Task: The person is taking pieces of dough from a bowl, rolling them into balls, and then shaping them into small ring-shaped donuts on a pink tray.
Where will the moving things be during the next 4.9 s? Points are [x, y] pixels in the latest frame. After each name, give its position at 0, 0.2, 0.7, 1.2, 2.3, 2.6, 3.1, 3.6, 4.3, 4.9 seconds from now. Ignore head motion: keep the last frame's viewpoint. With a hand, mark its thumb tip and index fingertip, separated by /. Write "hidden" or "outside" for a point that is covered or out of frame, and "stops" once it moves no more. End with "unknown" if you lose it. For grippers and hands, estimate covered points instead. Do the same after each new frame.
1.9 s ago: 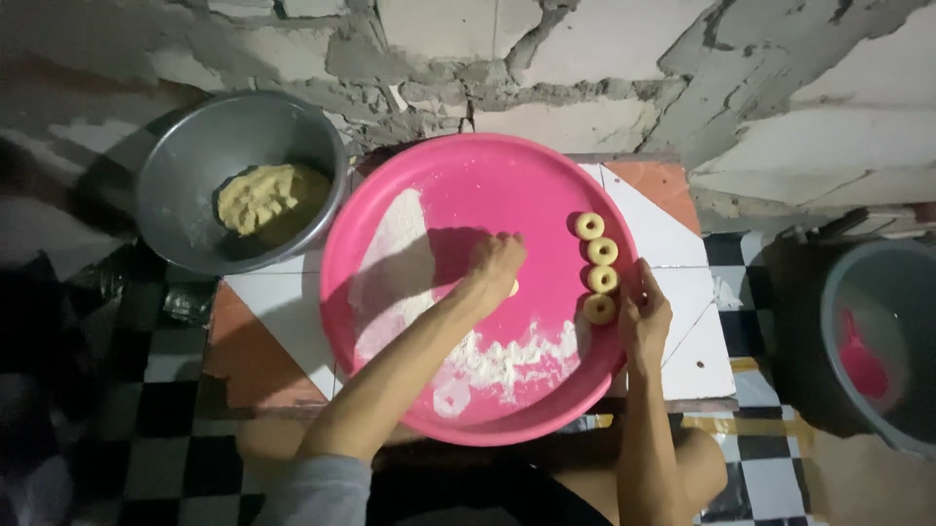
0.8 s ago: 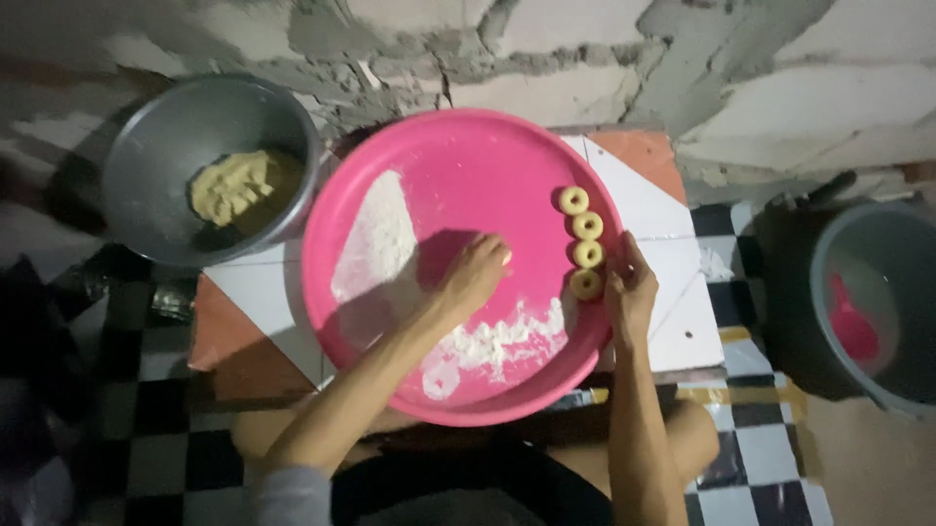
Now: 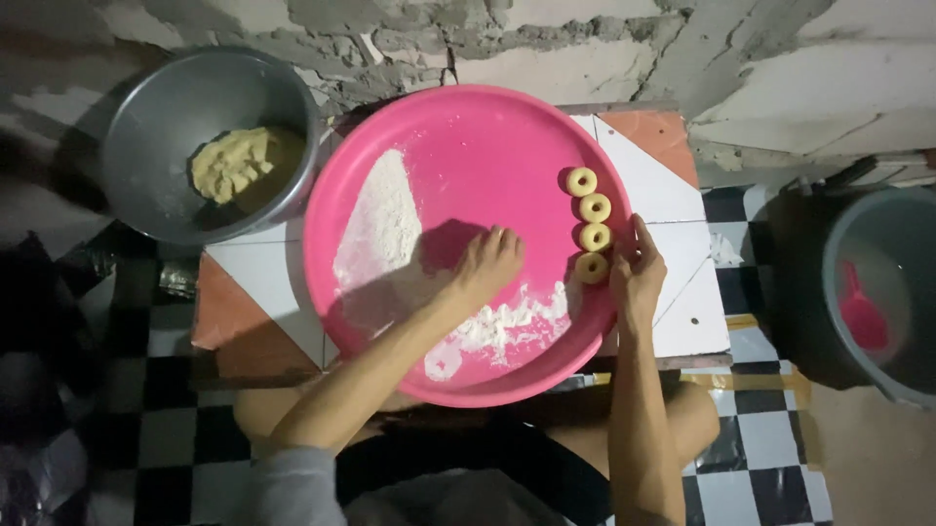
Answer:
small piece of yellow dough: [504, 252] [505, 254] [500, 253] [495, 253] [514, 227] [493, 259] [493, 251] [493, 243] [500, 219] [487, 227]
left hand: [510, 242]/[508, 245] [503, 257]/[501, 254] [505, 250]/[520, 233] [504, 257]/[493, 226] [500, 234]/[514, 216] [498, 265]/[490, 256] [491, 249]/[505, 235] [500, 253]/[496, 245] [483, 244]/[490, 224] [341, 255]/[329, 237]
right hand: [617, 249]/[635, 218] [618, 249]/[636, 217] [618, 246]/[634, 214] [614, 247]/[631, 216] [611, 245]/[630, 217] [612, 246]/[632, 219] [611, 248]/[629, 216] [612, 243]/[628, 212] [609, 234]/[622, 207] [488, 234]/[483, 235]

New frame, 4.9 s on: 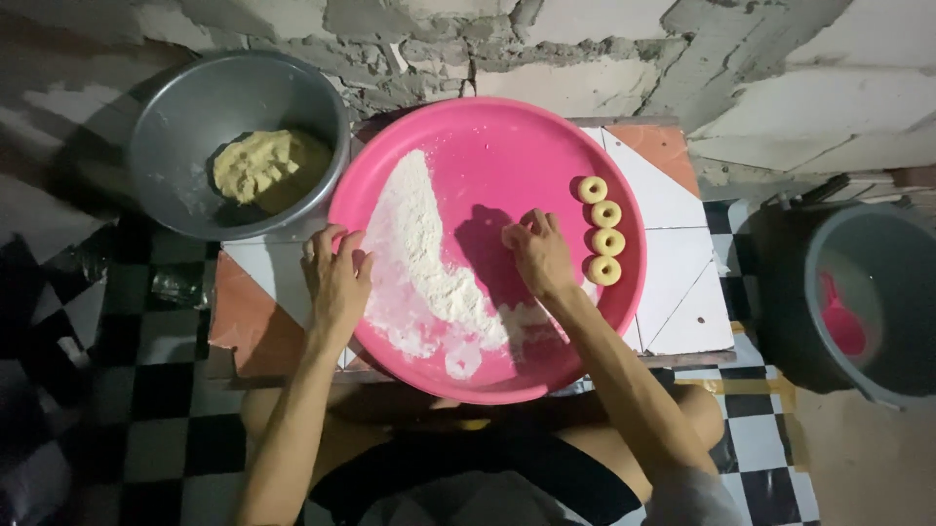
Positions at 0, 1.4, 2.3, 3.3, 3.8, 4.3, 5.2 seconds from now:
right hand: [514, 243]/[509, 244] [516, 237]/[522, 236] [520, 249]/[512, 245] [496, 267]/[506, 248] [511, 232]/[518, 208] [520, 253]/[511, 254] [503, 249]/[509, 236]

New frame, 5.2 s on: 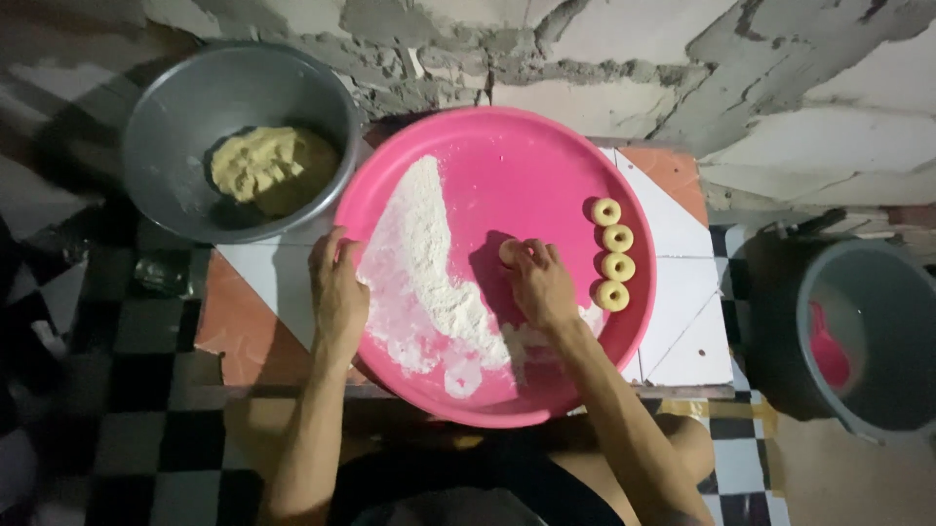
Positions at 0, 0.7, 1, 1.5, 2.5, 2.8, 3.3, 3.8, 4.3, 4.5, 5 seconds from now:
right hand: [508, 270]/[515, 256] [498, 243]/[504, 222] [511, 268]/[505, 267] [500, 241]/[509, 214] [504, 239]/[518, 233] [525, 263]/[514, 263] [504, 248]/[516, 223] [521, 264]/[513, 272] [499, 241]/[508, 230] [515, 271]/[508, 270] [503, 239]/[518, 225]

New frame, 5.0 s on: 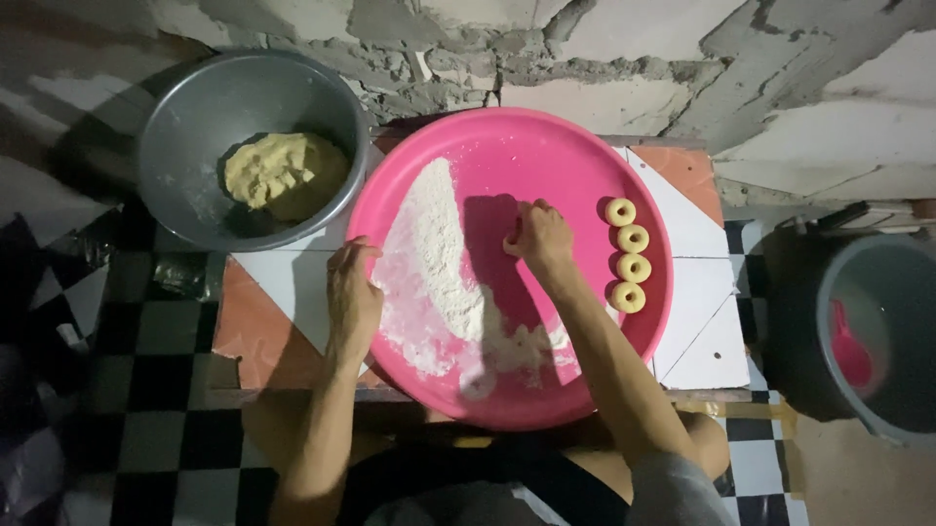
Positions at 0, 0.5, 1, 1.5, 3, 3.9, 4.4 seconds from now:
small piece of yellow dough: [513, 244] [520, 255] [513, 241] [531, 254] [535, 269] [528, 252] [527, 244]
right hand: [508, 243]/[523, 228] [520, 261]/[522, 259] [516, 251]/[511, 240] [537, 254]/[547, 238] [539, 277]/[533, 275] [531, 249]/[547, 227] [537, 260]/[528, 254]

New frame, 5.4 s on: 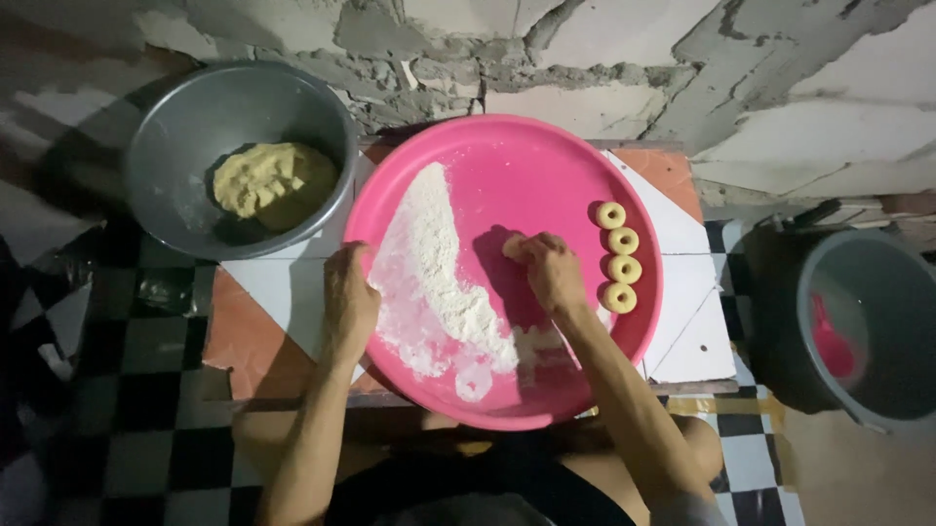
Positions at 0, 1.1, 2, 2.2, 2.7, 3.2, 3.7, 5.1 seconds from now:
small piece of yellow dough: [515, 247] [510, 254] [511, 268] [509, 266] [516, 274] [516, 274] [516, 274] hidden
left hand: [368, 280]/[376, 247] [364, 279]/[377, 249] [364, 275]/[373, 248] [365, 281]/[364, 239] [364, 289]/[346, 255] [359, 288]/[346, 264] [364, 293]/[346, 272] [359, 270]/[338, 223]
right hand: [533, 260]/[522, 252] [520, 259]/[521, 260] [524, 265]/[515, 271] [512, 266]/[515, 262] [554, 275]/[568, 247] [643, 306]/[652, 287] [652, 308]/[673, 275] [540, 242]/[535, 206]

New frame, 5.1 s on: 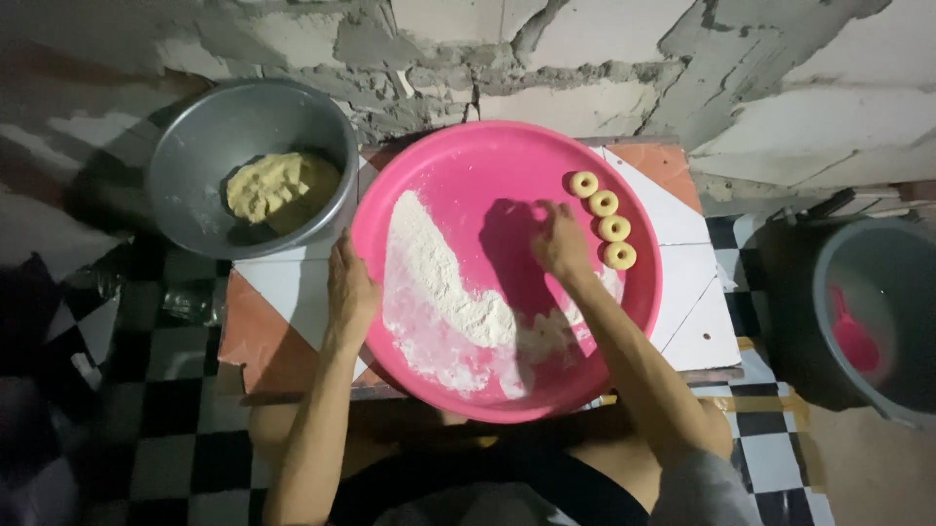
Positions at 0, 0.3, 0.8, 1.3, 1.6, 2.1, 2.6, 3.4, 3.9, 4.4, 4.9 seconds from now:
left hand: [368, 274]/[346, 230] [369, 276]/[349, 233] [376, 277]/[355, 229] [380, 276]/[356, 227] [379, 272]/[354, 225] [379, 268]/[354, 222] [381, 266]/[356, 216] [566, 279]/[544, 233] [600, 294]/[582, 243] [549, 278]/[554, 242] [581, 289]/[575, 239]
right hand: [542, 240]/[535, 207] [475, 297]/[473, 232] [450, 282]/[458, 232] [449, 283]/[449, 237] [492, 236]/[497, 197] [490, 229]/[494, 190] [488, 222]/[500, 185] [650, 283]/[666, 255] [651, 282]/[669, 255] [642, 285]/[658, 258] [643, 286]/[661, 258]

